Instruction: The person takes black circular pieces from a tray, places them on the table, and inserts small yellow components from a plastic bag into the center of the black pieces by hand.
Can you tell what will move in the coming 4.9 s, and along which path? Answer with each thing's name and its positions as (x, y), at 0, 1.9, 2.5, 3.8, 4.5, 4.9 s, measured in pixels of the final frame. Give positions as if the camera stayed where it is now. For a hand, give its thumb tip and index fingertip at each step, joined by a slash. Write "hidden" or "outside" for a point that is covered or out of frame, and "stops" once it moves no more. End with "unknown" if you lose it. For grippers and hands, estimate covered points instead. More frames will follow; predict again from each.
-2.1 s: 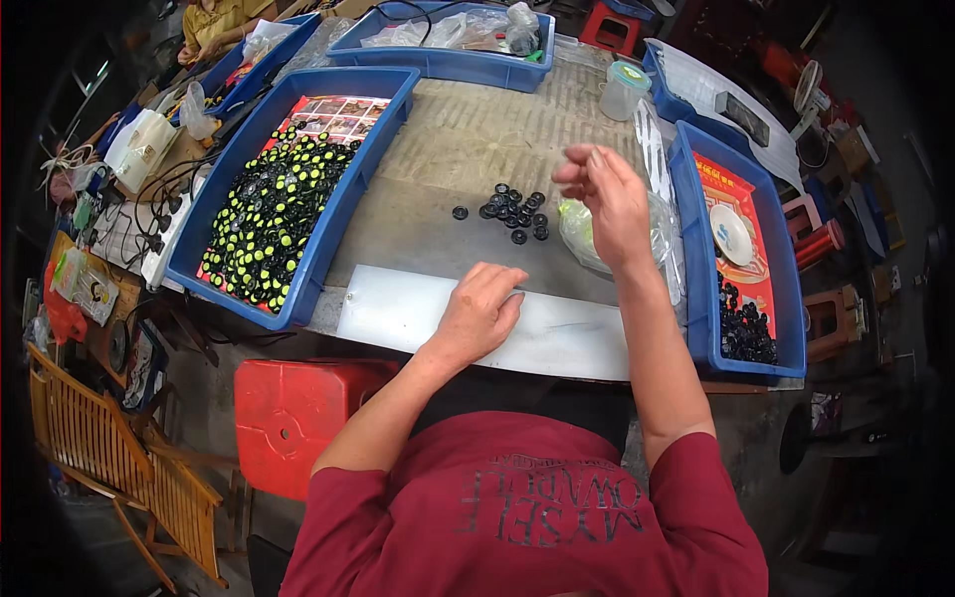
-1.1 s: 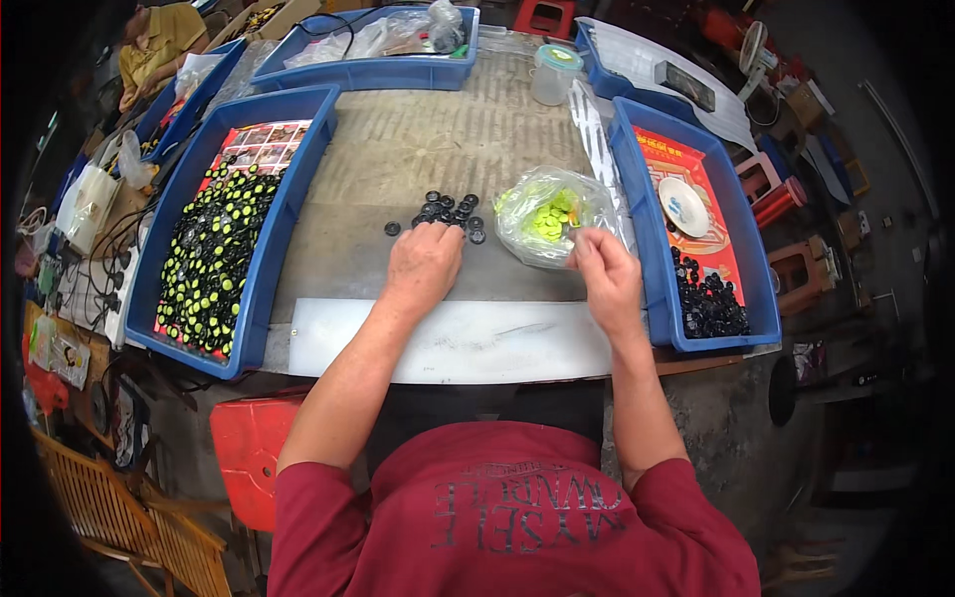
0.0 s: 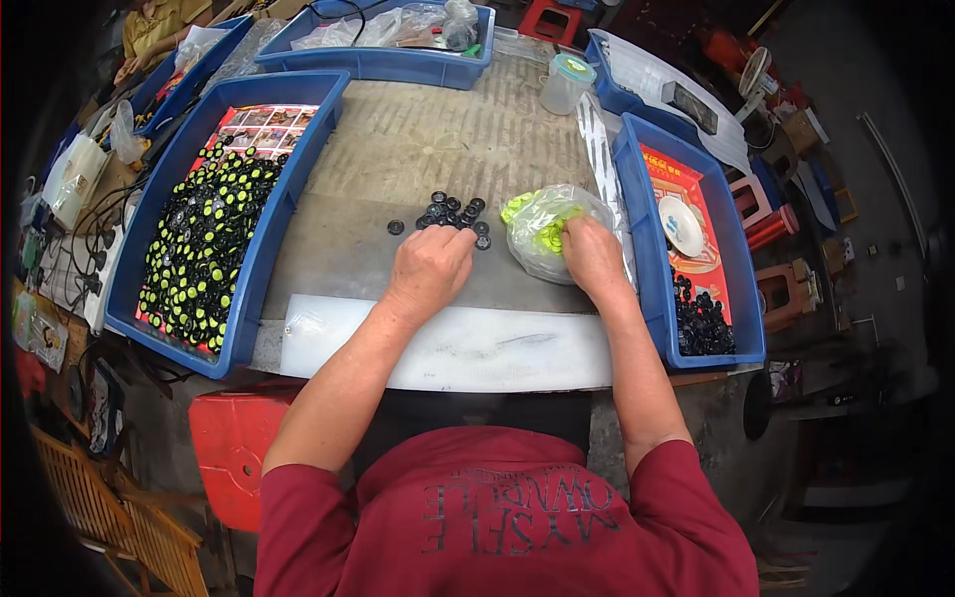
left hand: (464, 250)/(470, 242) (495, 271)/(502, 261) (500, 263)/(506, 255) (500, 274)/(511, 250) stops
right hand: (575, 233)/(574, 234) (518, 256)/(516, 264) (520, 257)/(515, 258) (517, 260)/(515, 268) (514, 264)/(519, 268) (508, 266)/(517, 267)

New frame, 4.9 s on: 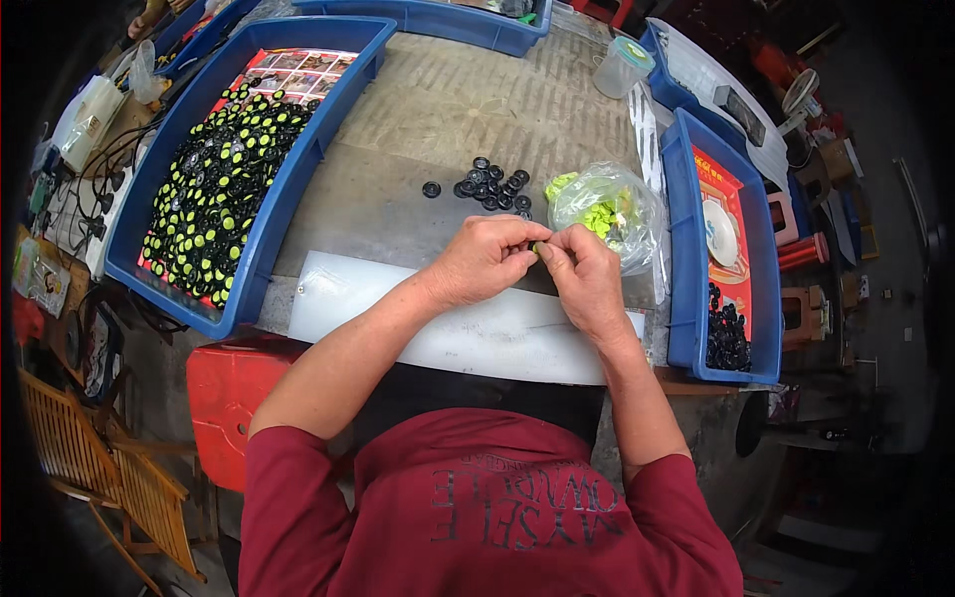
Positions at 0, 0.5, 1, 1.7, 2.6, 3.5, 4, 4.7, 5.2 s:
left hand: (534, 255)/(549, 234) (538, 249)/(552, 227) (540, 245)/(557, 227) (539, 245)/(557, 232) (537, 248)/(554, 235) (535, 243)/(554, 228) stops

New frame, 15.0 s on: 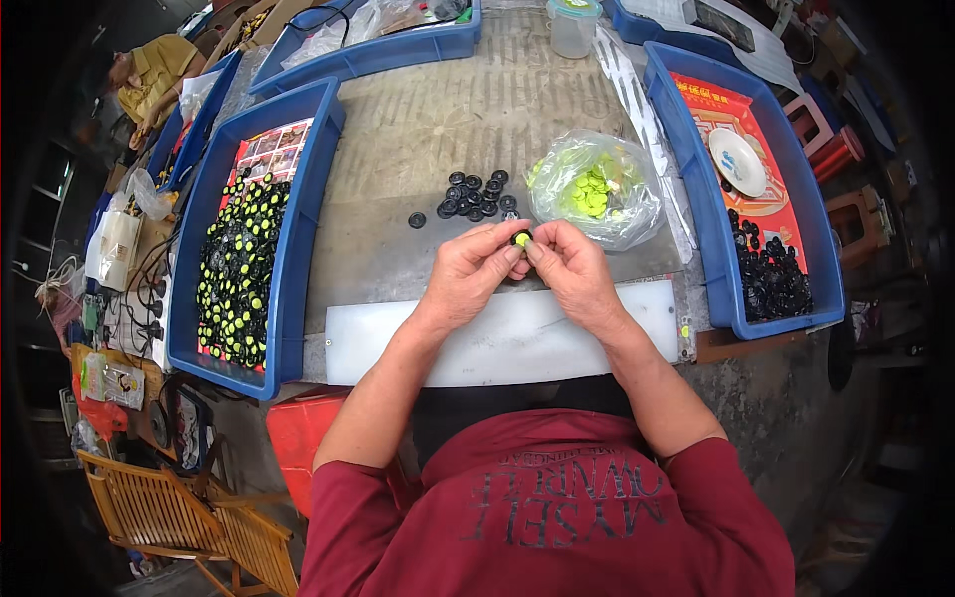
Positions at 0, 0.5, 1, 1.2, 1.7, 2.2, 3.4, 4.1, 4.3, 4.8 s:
left hand: (518, 252)/(529, 223) (514, 250)/(525, 229) (511, 242)/(522, 219) (512, 247)/(523, 224) (514, 250)/(523, 226) (505, 235)/(515, 212) (513, 249)/(521, 225) (513, 251)/(522, 227) (512, 250)/(521, 226) (507, 243)/(518, 219)

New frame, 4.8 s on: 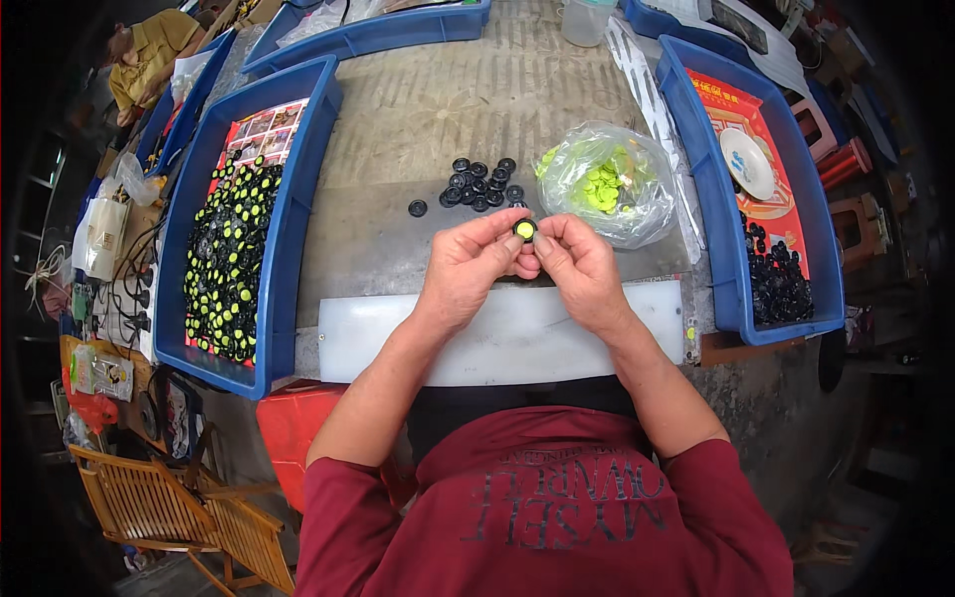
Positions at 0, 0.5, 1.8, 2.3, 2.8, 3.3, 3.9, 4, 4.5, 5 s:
black plastic disc: (525, 228) (526, 236) (524, 230) (480, 220) hidden hidden hidden hidden hidden hidden
small yellow insert: (525, 230) (526, 236) (524, 230) (479, 219) hidden hidden hidden hidden hidden hidden
black plastic disc: (418, 207) (418, 207) (418, 207) (418, 207) (418, 207) (418, 207) (423, 206) (447, 206) (524, 230) (536, 229)
left hand: (516, 236)/(527, 211) (522, 244)/(533, 219) (514, 231)/(528, 213) (483, 223)/(486, 214) (225, 234)/(216, 217) (411, 211)/(407, 193) (427, 199)/(425, 196) (441, 198)/(440, 198) (518, 216)/(523, 223) (534, 241)/(542, 214)

